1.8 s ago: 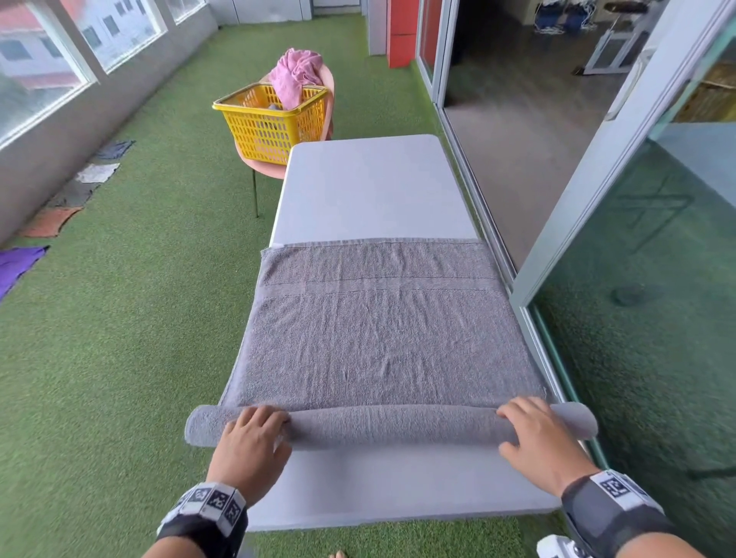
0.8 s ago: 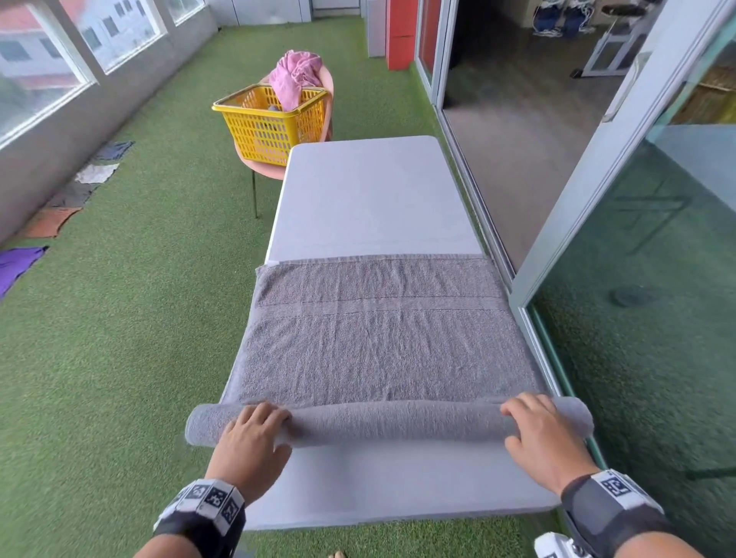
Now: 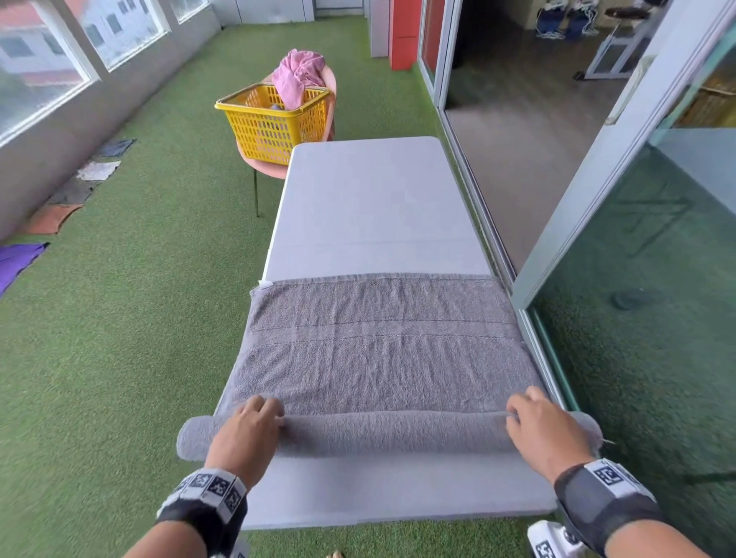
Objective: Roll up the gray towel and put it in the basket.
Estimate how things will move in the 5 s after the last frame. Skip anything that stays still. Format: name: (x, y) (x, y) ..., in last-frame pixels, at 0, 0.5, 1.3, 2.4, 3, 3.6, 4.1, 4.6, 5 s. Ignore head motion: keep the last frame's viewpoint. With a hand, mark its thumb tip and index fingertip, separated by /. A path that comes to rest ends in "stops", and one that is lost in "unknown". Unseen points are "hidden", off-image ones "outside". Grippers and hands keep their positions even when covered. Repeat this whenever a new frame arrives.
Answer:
gray towel: (386, 368) (385, 366) (389, 372) (385, 381) (387, 404) (386, 392) (392, 410) stops
left hand: (273, 430)/(277, 423) (284, 450)/(283, 438) (280, 425)/(285, 417) (279, 417)/(279, 419) (285, 422)/(275, 441) (283, 435)/(282, 420) (289, 420)/(284, 421) (279, 417)/(282, 412) (295, 432)/(293, 404)
right hand: (510, 412)/(512, 419) (504, 427)/(494, 415) (504, 427)/(493, 407) (507, 425)/(497, 409) (505, 423)/(517, 443) (506, 432)/(492, 401) (505, 434)/(518, 445) (502, 423)/(490, 413) (495, 430)/(503, 436)

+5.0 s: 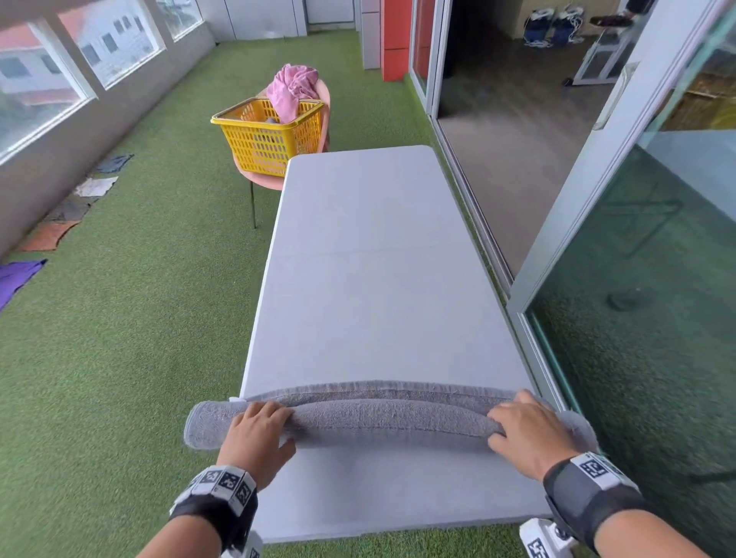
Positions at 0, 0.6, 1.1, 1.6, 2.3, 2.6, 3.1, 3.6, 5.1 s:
gray towel: (391, 414) (390, 414) (390, 400) (385, 373) (381, 394) (373, 403) (305, 376) (168, 372) (188, 124)
left hand: (298, 443)/(295, 415) (289, 408)/(288, 406) (277, 409)/(283, 389) (296, 396)/(290, 365) (366, 426)/(382, 403) (346, 444)/(354, 363) (273, 396)/(294, 345) (146, 402)/(158, 343) (175, 135)/(185, 117)
right hand: (497, 434)/(505, 440) (509, 418)/(496, 406) (504, 395)/(503, 396) (488, 398)/(477, 366) (394, 438)/(394, 364) (397, 443)/(392, 364) (326, 403)/(336, 349) (196, 389)/(202, 336) (201, 133)/(207, 115)

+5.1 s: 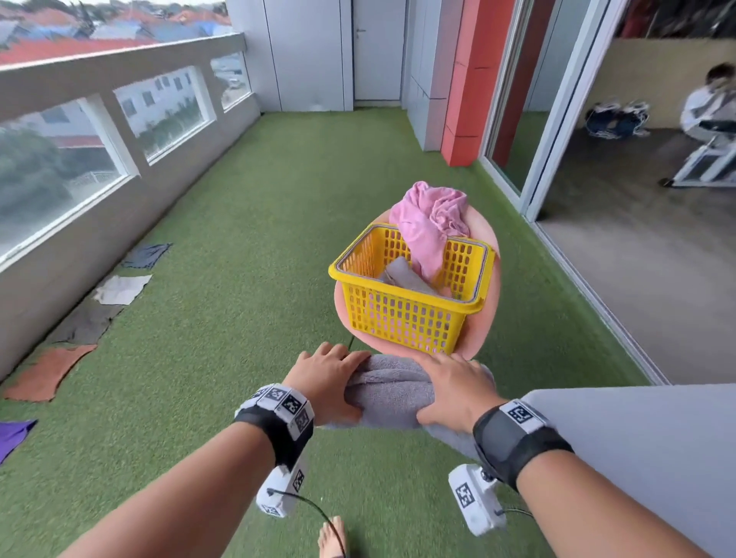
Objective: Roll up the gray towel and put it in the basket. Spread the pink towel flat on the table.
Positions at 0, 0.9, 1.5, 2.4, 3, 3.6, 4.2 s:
gray towel: (391, 391) (411, 268) (421, 266) hidden hidden hidden hidden
pink towel: (428, 221) (428, 221) (431, 211) (448, 174) (417, 129) (415, 106) (418, 102)
left hand: (361, 413)/(368, 353) (394, 272)/(401, 261) (432, 216)/(436, 212) (439, 144)/(432, 139) (368, 72)/(368, 76) (365, 37)/(354, 48) (365, 21)/(351, 27)
right hand: (418, 412)/(413, 350) (424, 277)/(423, 269) (445, 212)/(452, 211) (481, 133)/(482, 138) (446, 93)/(462, 75) (456, 42)/(461, 32) (455, 48)/(457, 33)

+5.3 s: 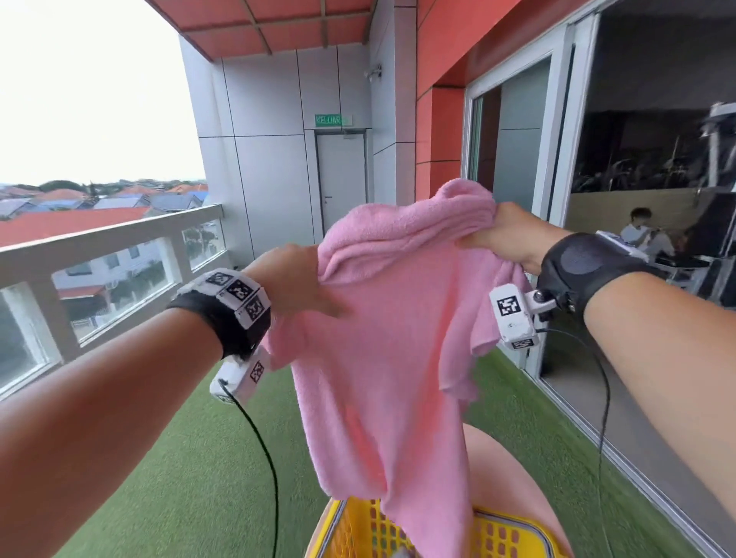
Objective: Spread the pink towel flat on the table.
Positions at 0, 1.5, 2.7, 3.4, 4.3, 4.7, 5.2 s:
pink towel: (391, 345) outside outside outside hidden hidden hidden
left hand: (348, 307)/(319, 291) (650, 213)/(652, 205) outside outside unknown
right hand: (455, 246)/(458, 237) outside outside outside unknown

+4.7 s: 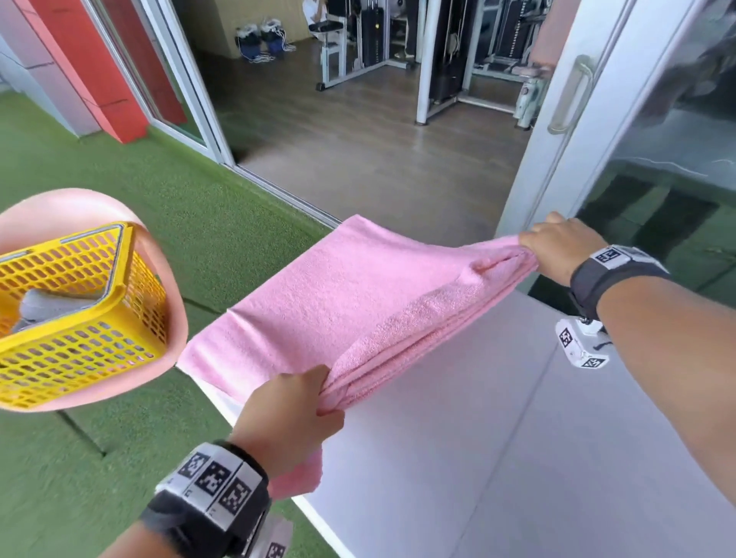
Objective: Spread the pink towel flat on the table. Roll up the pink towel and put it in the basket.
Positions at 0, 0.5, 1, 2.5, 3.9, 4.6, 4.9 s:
pink towel: (351, 311) (421, 373) (475, 429) outside outside outside outside
left hand: (343, 413)/(322, 402) (469, 556)/(440, 545) outside outside outside outside outside
right hand: (547, 262)/(534, 253) (674, 336)/(653, 327) outside outside outside outside outside

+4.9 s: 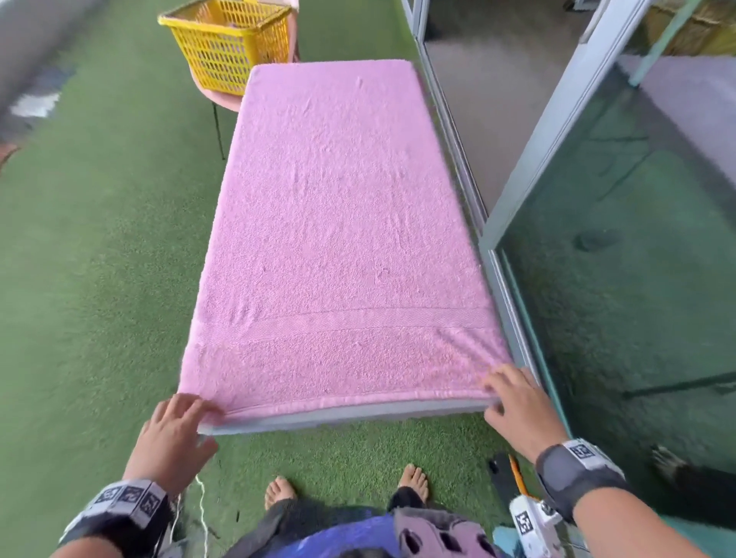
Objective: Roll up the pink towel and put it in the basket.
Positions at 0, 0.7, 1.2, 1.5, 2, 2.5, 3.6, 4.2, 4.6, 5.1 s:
pink towel: (343, 236) (339, 237) (335, 226) (337, 225) (335, 227) (336, 219) stops
left hand: (210, 454)/(216, 421) (184, 435)/(188, 428) (181, 397)/(181, 393) (178, 411)/(187, 400) (193, 425)/(197, 411) (204, 377)/(197, 379) (209, 374)/(201, 379) (207, 401)/(207, 390) (212, 371)/(203, 379) (205, 394)/(214, 369)
right hand: (490, 407)/(483, 395) (499, 387)/(498, 402) (494, 367)/(499, 365) (493, 373)/(485, 375) (489, 387)/(489, 390) (484, 356)/(484, 360) (475, 348)/(478, 358) (481, 378)/(479, 375) (476, 351)/(490, 365) (485, 379)/(473, 360)

